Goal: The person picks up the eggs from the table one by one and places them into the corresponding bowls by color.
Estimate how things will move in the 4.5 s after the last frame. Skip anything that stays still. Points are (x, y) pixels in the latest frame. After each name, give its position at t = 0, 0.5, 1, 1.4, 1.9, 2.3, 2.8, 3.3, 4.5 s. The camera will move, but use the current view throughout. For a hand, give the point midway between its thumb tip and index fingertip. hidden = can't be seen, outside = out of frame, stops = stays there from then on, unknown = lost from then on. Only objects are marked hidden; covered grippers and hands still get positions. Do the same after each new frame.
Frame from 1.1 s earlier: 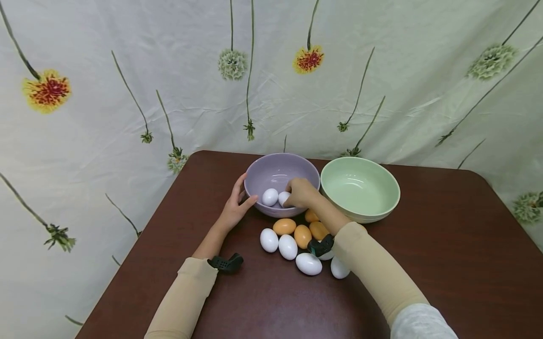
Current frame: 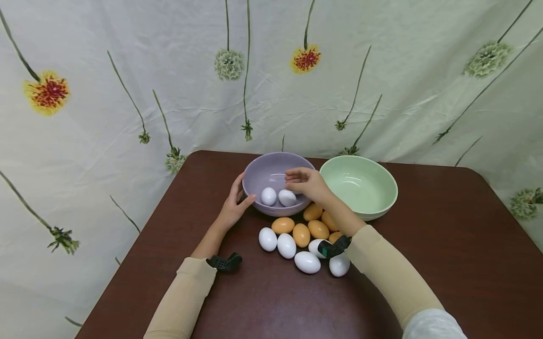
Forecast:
right hand: (275, 180) (293, 186) (313, 210) (325, 234) (333, 249) (334, 253) (333, 261) stops

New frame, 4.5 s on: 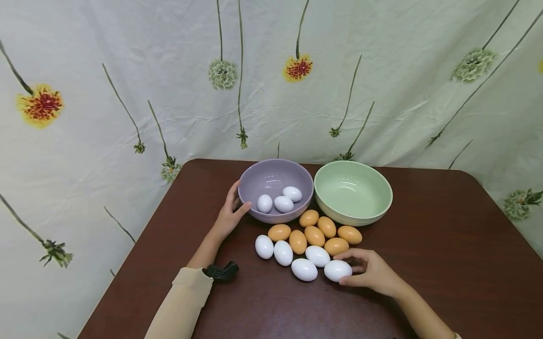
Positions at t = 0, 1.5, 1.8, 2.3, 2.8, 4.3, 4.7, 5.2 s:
white egg: (338, 270) (321, 228) (317, 219) (307, 208) (296, 197) (284, 195) (283, 198) (282, 201)
right hand: (326, 269) (309, 227) (304, 218) (295, 206) (284, 196) (271, 194) (271, 198) (270, 201)

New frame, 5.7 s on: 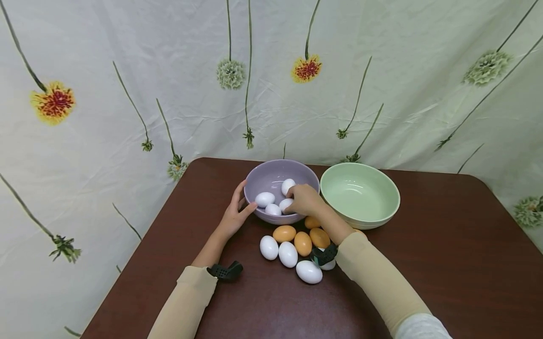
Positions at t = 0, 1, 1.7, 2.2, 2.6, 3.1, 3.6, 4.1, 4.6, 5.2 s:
right hand: (275, 206) (274, 195) (288, 195) (297, 203) (300, 216) (302, 231) (300, 246) (295, 258) (292, 270) (294, 279)

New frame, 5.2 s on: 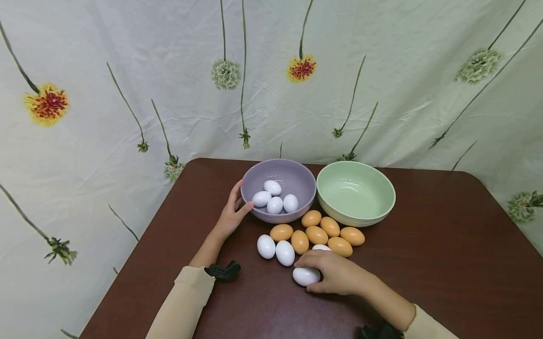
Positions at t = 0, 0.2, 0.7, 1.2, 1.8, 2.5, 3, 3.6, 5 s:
white egg: (306, 276) (306, 275) (306, 266) (304, 253) (301, 236) (297, 214) (296, 196) (291, 188) (288, 190)
right hand: (291, 277) (290, 277) (290, 267) (289, 254) (286, 235) (283, 214) (282, 196) (277, 187) (276, 190)

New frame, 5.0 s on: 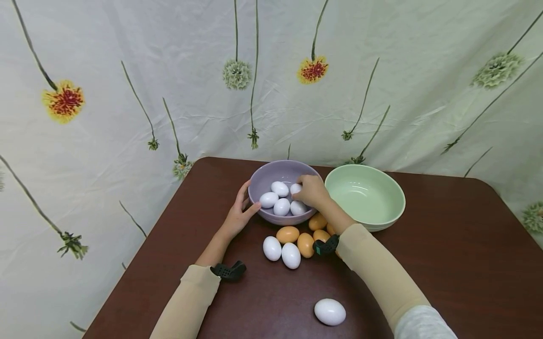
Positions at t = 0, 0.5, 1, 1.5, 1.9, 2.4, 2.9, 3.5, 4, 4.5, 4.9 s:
right hand: (283, 191) (284, 194) (286, 196) (283, 186) (285, 186) (293, 192) (297, 213) (302, 255) (315, 291) (317, 301) (319, 307)

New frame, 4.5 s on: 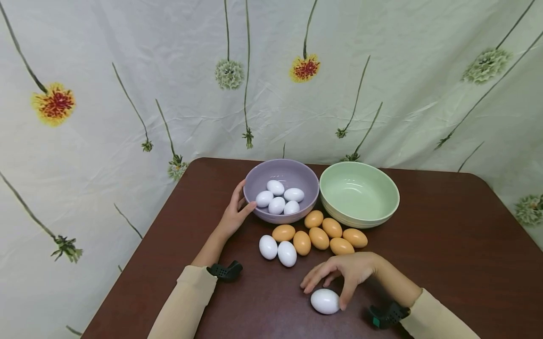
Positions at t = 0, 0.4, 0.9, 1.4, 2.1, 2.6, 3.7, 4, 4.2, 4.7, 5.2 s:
white egg: (325, 301) (326, 301) (325, 301) (325, 284) (315, 239) (308, 215) (292, 179) (289, 175) (287, 173) (287, 177) (288, 180)
right hand: (313, 298) (314, 305) (316, 306) (315, 284) (300, 239) (293, 214) (278, 176) (275, 170) (273, 169) (273, 172) (273, 177)

